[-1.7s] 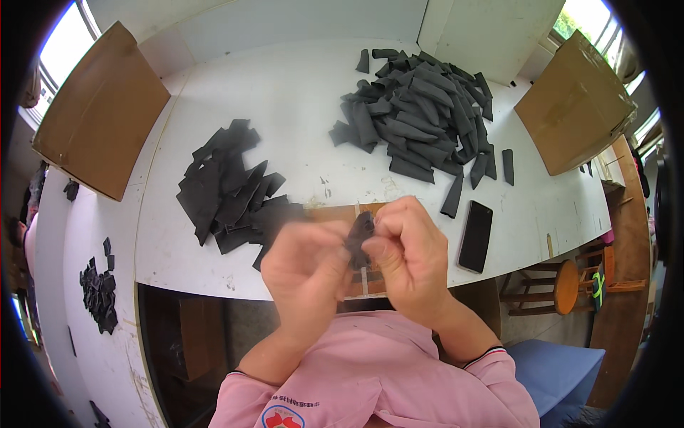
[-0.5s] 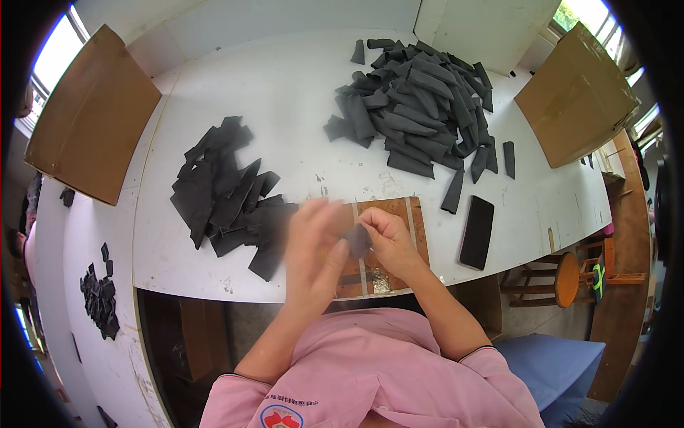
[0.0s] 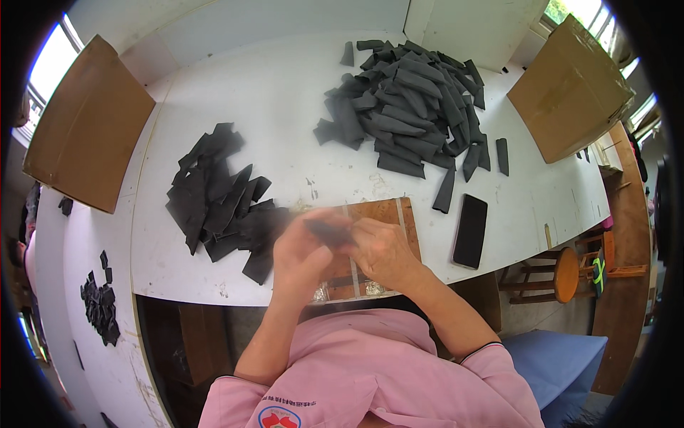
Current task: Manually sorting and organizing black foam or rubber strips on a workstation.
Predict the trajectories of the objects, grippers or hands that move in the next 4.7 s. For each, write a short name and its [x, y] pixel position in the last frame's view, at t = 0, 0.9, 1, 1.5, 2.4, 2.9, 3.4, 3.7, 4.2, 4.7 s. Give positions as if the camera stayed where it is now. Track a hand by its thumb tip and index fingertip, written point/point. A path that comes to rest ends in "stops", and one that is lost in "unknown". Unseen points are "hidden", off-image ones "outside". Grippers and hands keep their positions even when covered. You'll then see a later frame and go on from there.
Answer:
black fabric sleeve piece: [329, 232] [326, 238] [330, 244] [337, 239] [300, 229] [300, 229] [291, 249] [286, 274] [326, 308] [340, 307]
left hand: [329, 242]/[335, 233] [299, 227]/[312, 225] [298, 230]/[309, 227] [321, 231]/[320, 223] [288, 210]/[296, 214] [291, 211]/[295, 206] [223, 243]/[237, 235] [218, 285]/[223, 284] [273, 305]/[290, 305] [300, 290]/[303, 299]
right hand: [346, 248]/[353, 241] [337, 251]/[353, 249] [342, 257]/[352, 251] [336, 256]/[354, 249] [307, 250]/[327, 248] [304, 250]/[326, 247] [307, 263]/[332, 257] [305, 278]/[336, 274] [329, 321]/[352, 312] [344, 319]/[362, 312]

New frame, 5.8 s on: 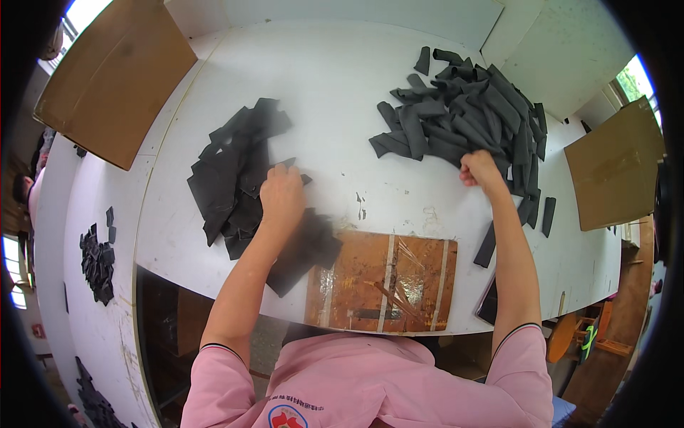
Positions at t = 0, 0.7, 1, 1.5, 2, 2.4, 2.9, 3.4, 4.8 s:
black fabric sleeve piece: hidden [279, 160] [247, 169] [260, 250] [276, 280] [407, 387] [394, 361] [415, 333] [373, 322]
left hand: [295, 185]/[291, 178] [265, 154]/[264, 146] [232, 173]/[226, 160] [236, 238]/[230, 223] [256, 269]/[247, 252] [388, 359]/[392, 355] [385, 350]/[387, 343] [393, 339]/[389, 322] [366, 322]/[367, 309]
right hand: [463, 161]/[463, 169] [539, 413]/[543, 400] unknown

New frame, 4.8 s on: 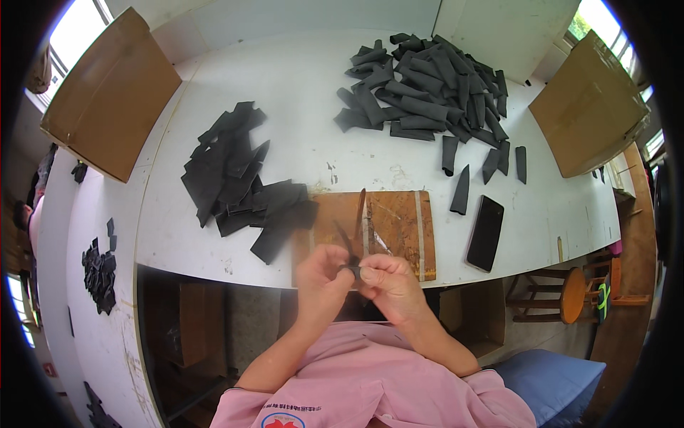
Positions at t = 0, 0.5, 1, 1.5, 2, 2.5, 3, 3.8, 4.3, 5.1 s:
black fabric sleeve piece: [354, 267] [361, 311] [356, 265] [353, 206] [356, 203] [352, 201] [363, 202] [340, 203] [336, 204] [334, 185]
left hand: [347, 271]/[346, 255] [343, 323]/[369, 280] [350, 266]/[346, 245] [331, 192]/[348, 181] [341, 206]/[344, 185] [339, 215]/[340, 203] [380, 215]/[378, 205] [301, 187]/[317, 182] [309, 188]/[312, 191] [282, 240]/[279, 237]
right hand: [364, 270]/[360, 273] [368, 279]/[363, 285] [367, 251]/[373, 251] [368, 191]/[371, 211] [366, 194]/[360, 210] [357, 223]/[366, 207] [360, 225]/[364, 215] [351, 227]/[374, 221] [355, 226]/[371, 227] [356, 260]/[356, 276]

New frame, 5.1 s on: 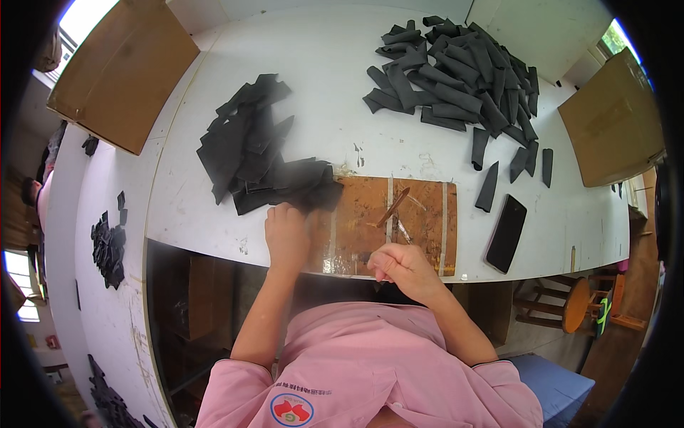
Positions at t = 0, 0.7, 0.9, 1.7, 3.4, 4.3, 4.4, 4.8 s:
black fabric sleeve piece: [365, 173] [366, 154] stops
black fabric sleeve piece: hidden [363, 245] [386, 244] [396, 249] [364, 226] [359, 253] [360, 252] [358, 260]
left hand: [300, 222]/[297, 219] [336, 251]/[328, 231] [363, 263]/[352, 227] [362, 265]/[362, 259] [346, 250]/[339, 230] [358, 266]/[356, 260] [352, 261]/[351, 256] [358, 274]/[355, 255]
right hand: [379, 251]/[376, 265] [351, 266]/[346, 256] [376, 248]/[372, 243] [383, 256]/[376, 253] [371, 257]/[372, 262] [369, 267]/[373, 255] [371, 263]/[372, 253] [371, 261]/[369, 260]

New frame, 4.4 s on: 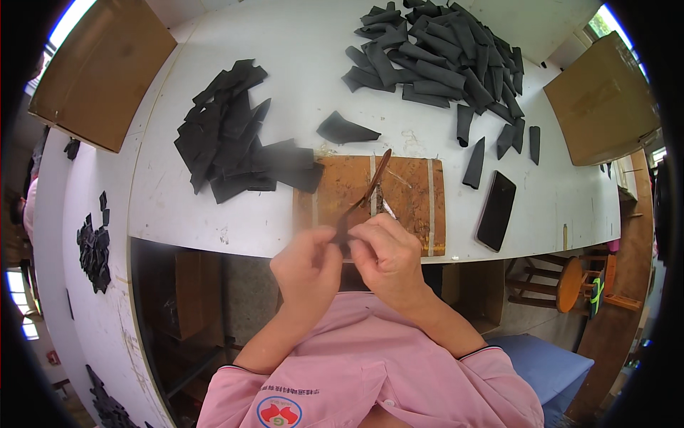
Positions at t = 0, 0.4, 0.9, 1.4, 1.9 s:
black fabric sleeve piece: [344, 232] [343, 240] [362, 269] [371, 234] [366, 166]
left hand: [336, 243]/[335, 237] [343, 255]/[339, 235] [357, 282]/[363, 253] [358, 225]/[349, 217] [339, 153]/[378, 123]
right hand: [356, 244]/[357, 232] [356, 241]/[354, 240] [368, 240]/[367, 252] [384, 225]/[385, 227] [388, 148]/[390, 173]

